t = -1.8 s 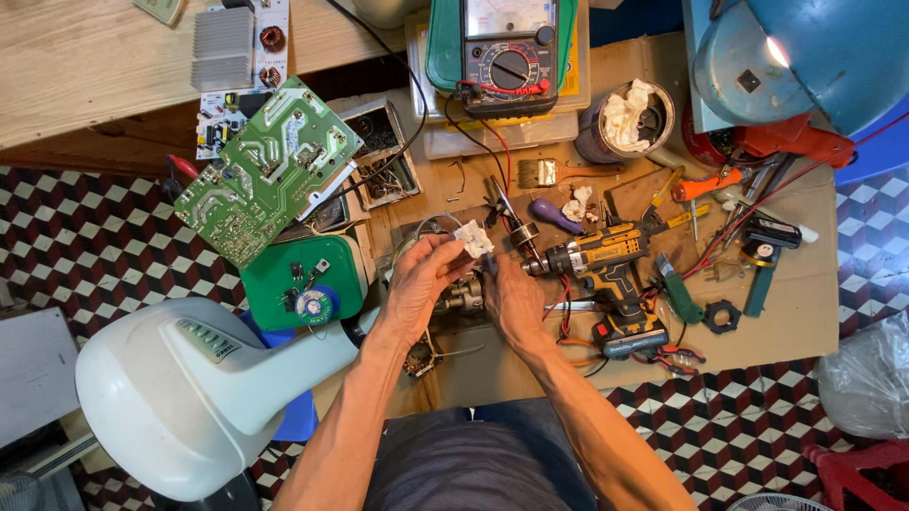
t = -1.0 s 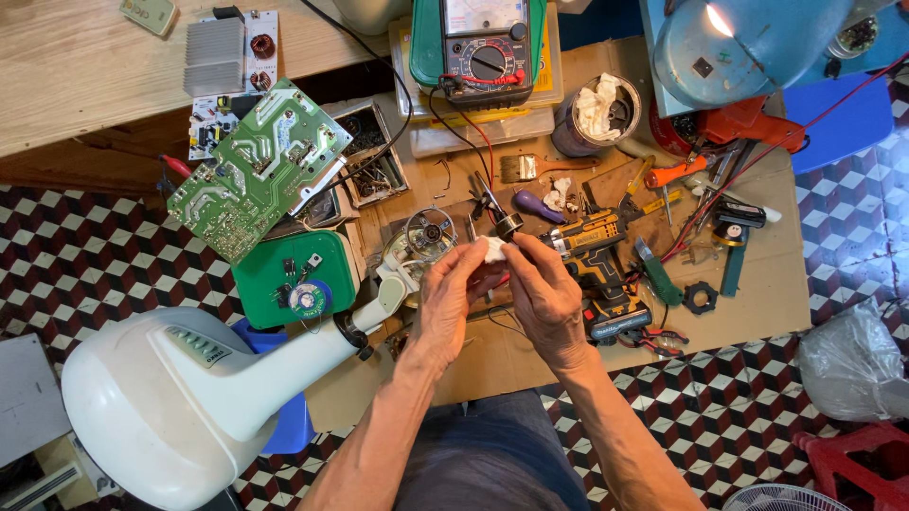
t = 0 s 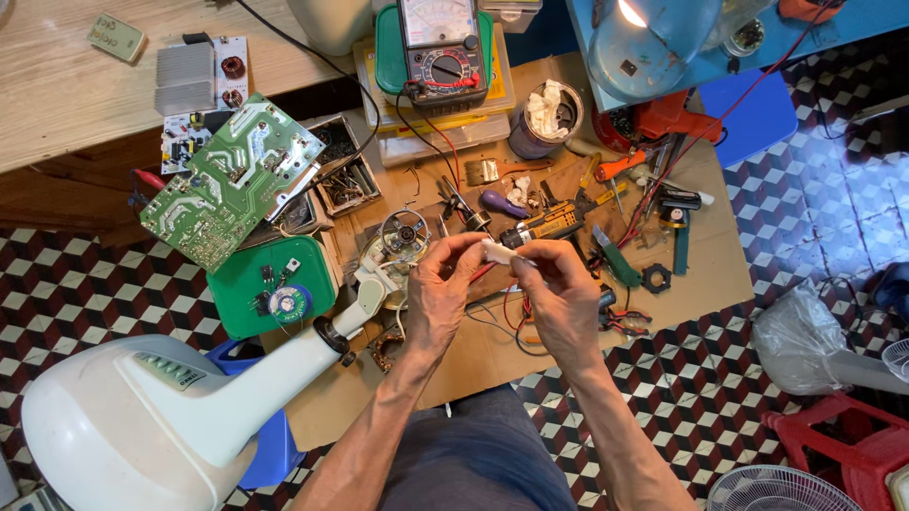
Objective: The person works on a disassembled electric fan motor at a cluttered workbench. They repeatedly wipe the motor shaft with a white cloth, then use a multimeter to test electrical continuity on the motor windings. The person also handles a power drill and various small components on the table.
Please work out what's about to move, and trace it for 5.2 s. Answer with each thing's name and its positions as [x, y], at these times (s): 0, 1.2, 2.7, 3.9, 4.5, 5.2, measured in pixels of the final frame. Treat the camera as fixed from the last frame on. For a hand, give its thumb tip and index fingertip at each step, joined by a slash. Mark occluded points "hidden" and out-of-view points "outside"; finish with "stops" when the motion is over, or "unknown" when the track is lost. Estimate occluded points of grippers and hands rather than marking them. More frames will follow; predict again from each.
white tissue wad: [498, 253] [589, 205] [779, 173] [747, 218] [822, 145] [685, 105]
clear plastic bottle with yellow collar: [736, 17] [736, 17] [724, 230] [690, 250] [762, 115] outside
left hand: [477, 249]/[483, 240] [585, 204]/[588, 201] [768, 164]/[772, 167] [764, 213]/[754, 186] [816, 160]/[814, 125] [672, 103]/[678, 98]
right hand: [516, 265]/[521, 254] [632, 203]/[629, 190] [765, 248]/[784, 202] [696, 260]/[728, 206] [716, 197]/[755, 156] outside

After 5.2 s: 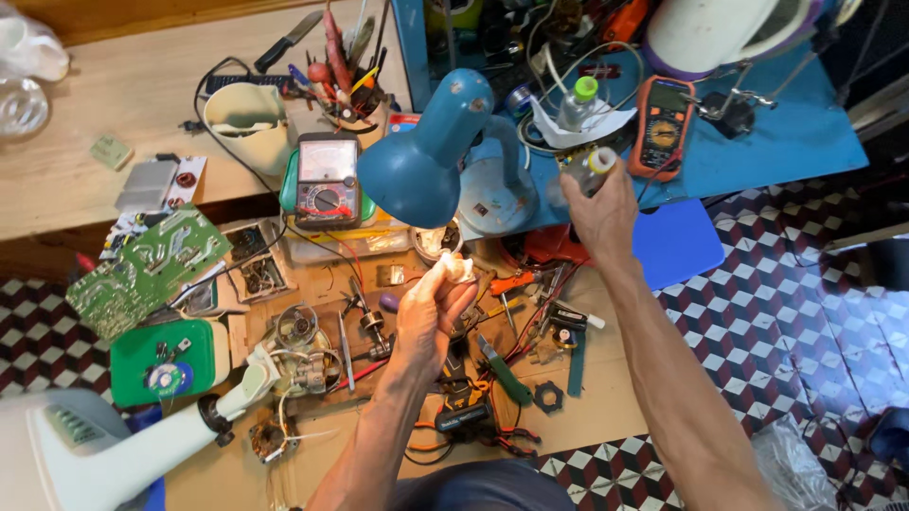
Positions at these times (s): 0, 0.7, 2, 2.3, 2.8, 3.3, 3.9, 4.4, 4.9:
white tissue wad: [456, 267] [297, 307] [286, 333] [290, 334] [296, 335] [301, 336] [275, 325] [289, 328] [297, 333]
metal tweezers: [345, 351] [345, 351] [310, 351] [298, 349] [292, 339] [285, 334] [288, 335] [300, 339] [309, 342]
clear plastic bottle with yellow collar: [584, 177] [545, 165] hidden hidden hidden hidden hidden hidden hidden
round metal motor end cover: [297, 325] [297, 325] [275, 328] [281, 328] [270, 326] [295, 332] [297, 330] [283, 328] [291, 333]
left hand: [436, 266]/[455, 260] [276, 311]/[295, 299] [283, 337]/[282, 325] [291, 340]/[294, 328] [282, 337]/[278, 311] [299, 342]/[296, 324] [301, 341]/[297, 322] [293, 339]/[280, 329] [299, 341]/[293, 327]
right hand: [566, 178]/[600, 162] [515, 274]/[523, 261] [298, 371]/[307, 368] [297, 360]/[309, 350] [292, 346]/[295, 340] [286, 345]/[288, 335] [290, 348]/[290, 339] [298, 344]/[303, 338] [308, 347]/[315, 342]

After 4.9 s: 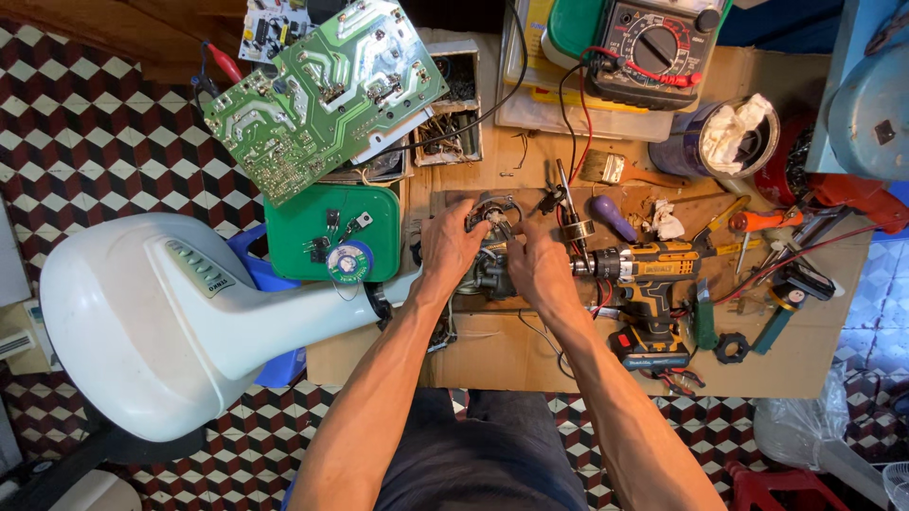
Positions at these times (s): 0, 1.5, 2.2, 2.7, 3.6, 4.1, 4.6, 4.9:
right hand: [516, 243]/[517, 235] [505, 261]/[508, 247] [505, 243]/[497, 253] [492, 248]/[500, 244] [501, 261]/[505, 261] [499, 249]/[505, 247] [507, 254]/[498, 261] [515, 247]/[509, 256]

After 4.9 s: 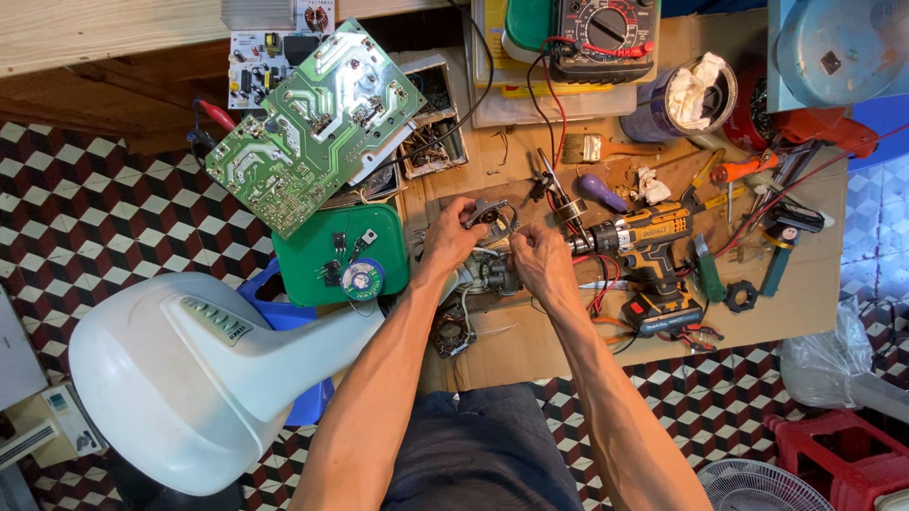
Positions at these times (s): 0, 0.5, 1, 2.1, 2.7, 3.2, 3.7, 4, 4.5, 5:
metal tweezers: [510, 231] [518, 191] [518, 193] [511, 216] [515, 222] [512, 222] stops
right hand: [517, 233]/[513, 244] [526, 186]/[531, 196] [511, 191]/[524, 198] [510, 221]/[512, 219] [511, 228]/[517, 222] [511, 224]/[514, 221] [512, 227]/[518, 222] [510, 228]/[515, 221] [505, 227]/[513, 230] [505, 219]/[507, 221]

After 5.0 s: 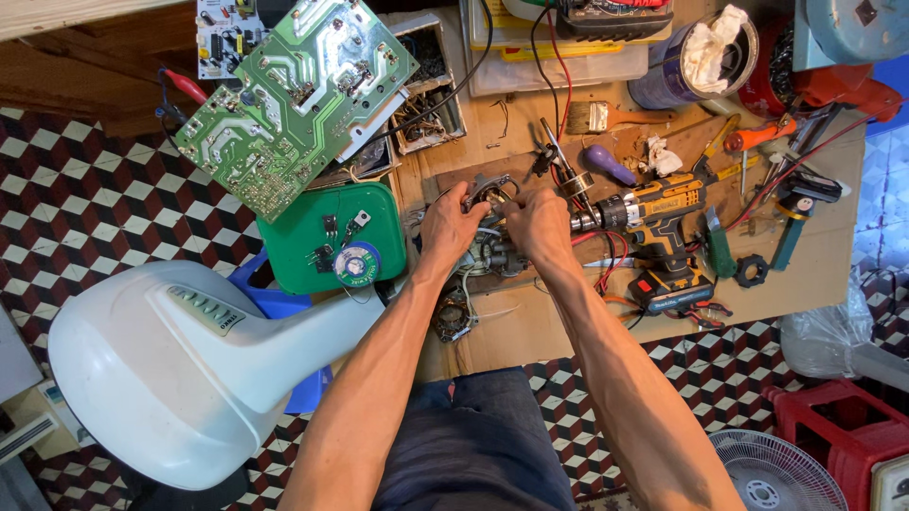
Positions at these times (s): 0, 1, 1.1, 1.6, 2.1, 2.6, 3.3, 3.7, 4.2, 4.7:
metal tweezers: [510, 204] [510, 208] [509, 208] [504, 218] [503, 214] hidden hidden hidden [506, 219] [513, 231]
right hand: [508, 204]/[510, 206] [516, 234]/[519, 223] [513, 224]/[513, 222] [503, 232]/[509, 218] [510, 221]/[504, 224] [514, 237]/[512, 212] [515, 239]/[507, 205] [516, 236]/[511, 210] [504, 223]/[504, 222] [515, 215]/[507, 228]

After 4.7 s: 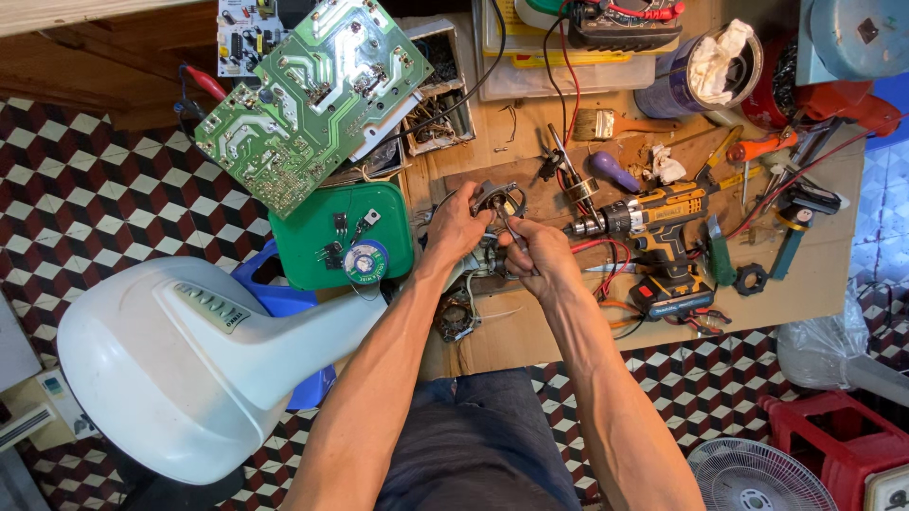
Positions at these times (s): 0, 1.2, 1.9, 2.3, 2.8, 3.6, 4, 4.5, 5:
metal tweezers: [513, 233] [511, 224] [513, 220] [510, 212] stops

